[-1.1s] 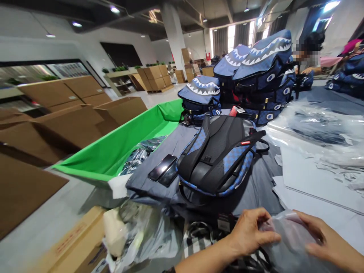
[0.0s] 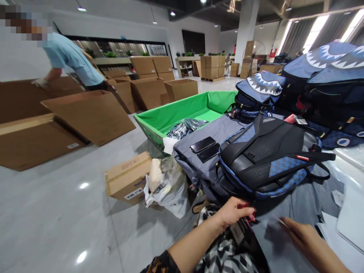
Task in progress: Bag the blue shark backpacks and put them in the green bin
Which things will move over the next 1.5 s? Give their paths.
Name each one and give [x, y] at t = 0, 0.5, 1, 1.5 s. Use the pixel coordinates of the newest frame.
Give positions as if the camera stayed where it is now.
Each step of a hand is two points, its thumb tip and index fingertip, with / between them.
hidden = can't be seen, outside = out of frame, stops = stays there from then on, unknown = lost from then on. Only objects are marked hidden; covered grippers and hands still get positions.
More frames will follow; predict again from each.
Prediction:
small translucent plastic sleeve: [276, 244] [260, 226] [257, 226] [255, 225]
left hand: [257, 209]/[253, 217] [263, 236]/[261, 232] [250, 204]/[249, 204] [249, 202]/[245, 198]
right hand: [279, 224]/[273, 222] [257, 204]/[258, 207] [257, 206]/[258, 205] [258, 202]/[260, 199]

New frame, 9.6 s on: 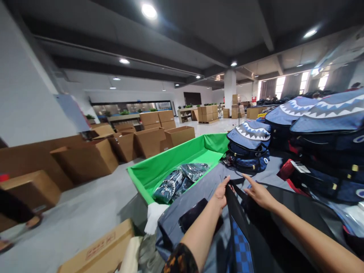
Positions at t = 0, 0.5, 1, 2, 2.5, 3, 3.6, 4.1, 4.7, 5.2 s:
blue checkered shark backpack: [279, 235] [298, 269] outside [309, 269] outside [291, 255] [285, 254] outside outside [287, 258]
left hand: [232, 174]/[231, 184] [261, 170]/[254, 174] [290, 199]/[289, 189] outside outside [299, 266]/outside [269, 191]/[267, 191] [271, 225]/[267, 217] [304, 242]/[288, 213] [304, 240]/[294, 219]
right hand: [243, 189]/[238, 189] [266, 243]/[256, 238] outside outside outside [295, 206]/[297, 198] [297, 215]/[297, 201] [297, 236]/[297, 229] [295, 206]/[292, 206] [296, 205]/[297, 199]

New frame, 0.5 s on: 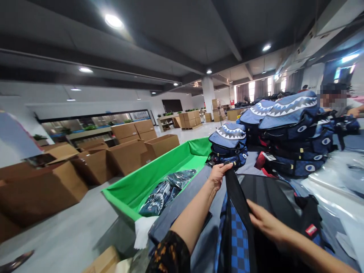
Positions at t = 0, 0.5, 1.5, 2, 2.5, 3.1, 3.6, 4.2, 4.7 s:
blue checkered shark backpack: [264, 227] [277, 233] [275, 228] [280, 235] [266, 225] [262, 227] outside [267, 245] [267, 232]
left hand: [233, 161]/[230, 166] [260, 181]/[259, 173] [309, 208]/[309, 193] [300, 193]/[308, 198] [263, 223]/[253, 235] [247, 178]/[245, 179] [251, 206]/[248, 201] [273, 211]/[263, 193] [274, 210]/[267, 197]
right hand: [242, 216]/[236, 216] [311, 201]/[316, 210] [331, 199]/[338, 202] [328, 183]/[325, 171] [264, 185]/[266, 179] [266, 192]/[266, 182] [270, 209]/[270, 204] [267, 187]/[266, 187] [270, 186]/[270, 182]

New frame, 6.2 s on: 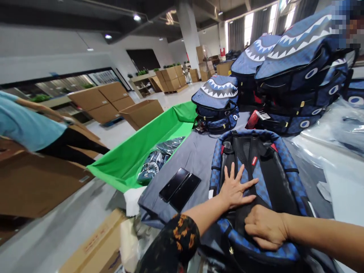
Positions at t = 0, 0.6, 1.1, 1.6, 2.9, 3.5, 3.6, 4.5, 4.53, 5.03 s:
blue checkered shark backpack: [257, 193] [254, 197] [253, 192] [252, 183] [262, 223] stops
large clear plastic bag: hidden hidden hidden hidden [294, 168] [272, 184] [275, 184] [262, 185] [264, 190] [265, 197]
left hand: [253, 197]/[256, 177] [263, 220]/[257, 190] [251, 163]/[251, 164] [256, 173]/[259, 163] [251, 180]/[247, 181] [233, 181]/[224, 181] [233, 180]/[227, 182] [227, 221]/[236, 210] [229, 227]/[240, 216] [205, 231]/[220, 225]
right hand: [252, 237]/[251, 236] [264, 184]/[263, 172] [270, 188]/[259, 179] [305, 152]/[308, 153] [249, 169]/[250, 176] [238, 185]/[241, 174] [240, 196]/[245, 190] [297, 194]/[294, 190] [303, 196]/[300, 192] [320, 237]/[316, 231]

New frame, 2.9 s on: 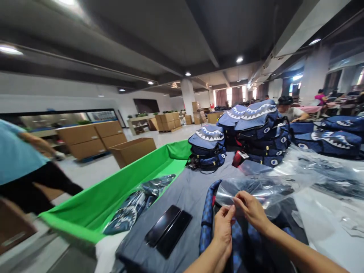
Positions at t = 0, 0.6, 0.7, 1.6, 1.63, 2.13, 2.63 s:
large clear plastic bag: [264, 191] [251, 204] [252, 204] [244, 208] [246, 211] [249, 218] [248, 211]
left hand: [236, 203]/[235, 209] [222, 204]/[216, 209] [222, 204]/[218, 210] [219, 244]/[226, 231] [221, 249]/[229, 236] [200, 259]/[213, 249] [193, 235]/[191, 231]
right hand: [235, 195]/[236, 203] [226, 208]/[229, 200] [229, 218]/[233, 215] [269, 212]/[271, 213] [273, 212]/[275, 213] [296, 254]/[295, 252] [314, 235]/[315, 226]

